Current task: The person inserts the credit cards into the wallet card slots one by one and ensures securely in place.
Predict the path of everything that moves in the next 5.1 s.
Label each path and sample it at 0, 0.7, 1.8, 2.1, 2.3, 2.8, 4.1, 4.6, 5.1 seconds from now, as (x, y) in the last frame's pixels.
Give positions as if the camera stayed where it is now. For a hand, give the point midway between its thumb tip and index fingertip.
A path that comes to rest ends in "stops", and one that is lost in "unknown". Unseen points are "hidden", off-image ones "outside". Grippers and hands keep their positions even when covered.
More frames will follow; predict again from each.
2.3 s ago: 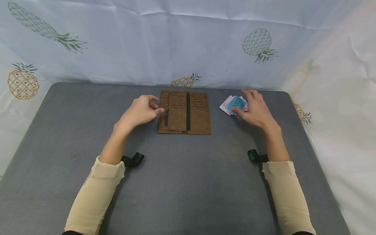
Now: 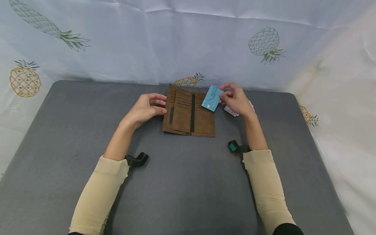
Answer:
blue card: (213, 98) (207, 101) (203, 108) (203, 109) stops
pink floral card: hidden hidden hidden hidden hidden hidden (236, 105) (233, 102) (216, 93)
right hand: (221, 91) (214, 94) (208, 106) (207, 109) (207, 110) (209, 107) (237, 102) (239, 95) (224, 85)

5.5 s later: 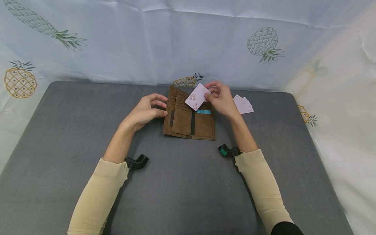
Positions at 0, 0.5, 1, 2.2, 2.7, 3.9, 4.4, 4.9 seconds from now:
pink floral card: (197, 97) (192, 98) (190, 99) (186, 105) (185, 108) stops
right hand: (205, 89) (199, 92) (197, 93) (189, 103) (187, 108) (233, 92) (241, 97) (239, 99)

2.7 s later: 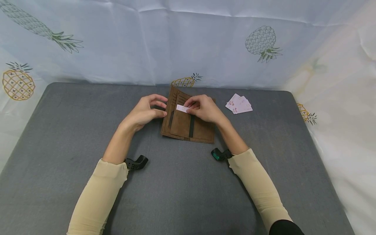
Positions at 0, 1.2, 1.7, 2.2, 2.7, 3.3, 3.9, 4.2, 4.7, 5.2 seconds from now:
pink floral card: (234, 102) (234, 102) (234, 102) (235, 102) (231, 98) (206, 101) (203, 102) (203, 103) (203, 106) (203, 110)
right hand: (185, 109) (231, 92) (239, 97) (238, 99) (236, 89) (210, 91) (206, 94) (207, 96) (206, 100) (204, 107)

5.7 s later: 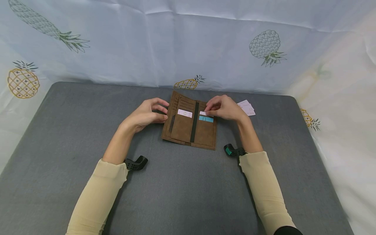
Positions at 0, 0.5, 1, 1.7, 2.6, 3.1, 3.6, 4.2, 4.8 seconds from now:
pink floral card: hidden hidden (239, 109) (241, 107) (246, 105) (235, 93) (209, 94) (195, 100) (193, 101)
right hand: (207, 113) (209, 109) (239, 99) (249, 110) (255, 103) (246, 89) (219, 88) (204, 95) (200, 96)

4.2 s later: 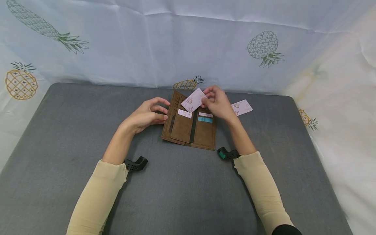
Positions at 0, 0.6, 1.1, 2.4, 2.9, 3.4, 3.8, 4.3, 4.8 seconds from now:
pink floral card: (194, 101) (192, 102) (191, 103) (186, 111) stops
right hand: (203, 96) (199, 96) (198, 99) (189, 112) (189, 112) (192, 116) stops

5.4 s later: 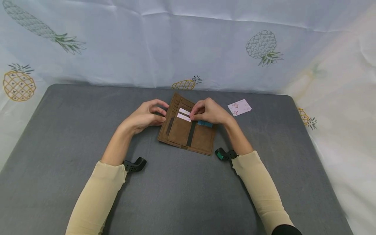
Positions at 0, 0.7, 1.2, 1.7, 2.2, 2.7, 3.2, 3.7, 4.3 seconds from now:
pink floral card: (240, 108) (240, 108) (239, 107) (242, 103) (224, 98) (209, 102) (208, 102) (206, 104) (205, 105)
right hand: (191, 118) (240, 99) (243, 106) (250, 96) (230, 91) (213, 94) (212, 95) (210, 98) (208, 100)

